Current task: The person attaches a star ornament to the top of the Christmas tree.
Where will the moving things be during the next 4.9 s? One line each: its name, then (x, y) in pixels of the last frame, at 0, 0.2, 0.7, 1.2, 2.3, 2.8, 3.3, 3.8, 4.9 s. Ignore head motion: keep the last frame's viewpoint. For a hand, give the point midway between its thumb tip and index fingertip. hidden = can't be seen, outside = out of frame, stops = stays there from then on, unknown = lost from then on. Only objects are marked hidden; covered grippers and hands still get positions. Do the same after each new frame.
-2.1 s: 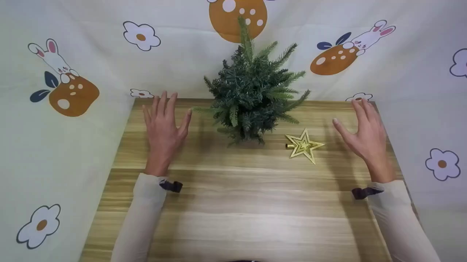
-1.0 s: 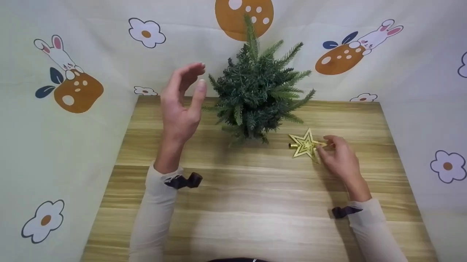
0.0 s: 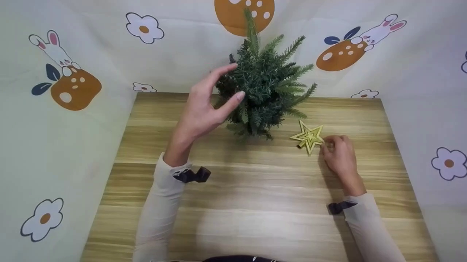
gold star tree topper: (309, 136) (309, 137) (310, 136) (310, 132) (303, 133) (316, 123) (331, 115) (335, 105) (356, 78)
left hand: (237, 83) (238, 90) (239, 96) (243, 90) (254, 84) (256, 86) (252, 84) stops
right hand: (322, 146) (317, 151) (307, 155) (308, 150) (308, 145) (315, 140) (325, 132) (328, 125) (349, 97)

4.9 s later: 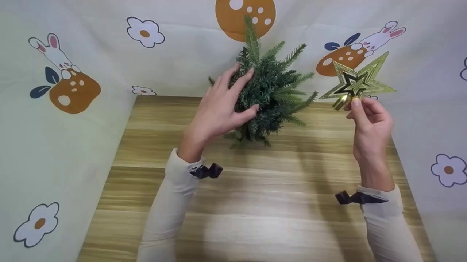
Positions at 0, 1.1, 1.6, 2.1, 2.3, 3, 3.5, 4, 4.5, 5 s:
gold star tree topper: (357, 83) (328, 54) (317, 44) (305, 37) (301, 35) (285, 26) (278, 30) (273, 31) (270, 38) (273, 43)
right hand: (350, 102) (323, 74) (313, 67) (303, 60) (301, 56) (285, 47) (282, 47) (278, 49) (275, 53) (274, 60)

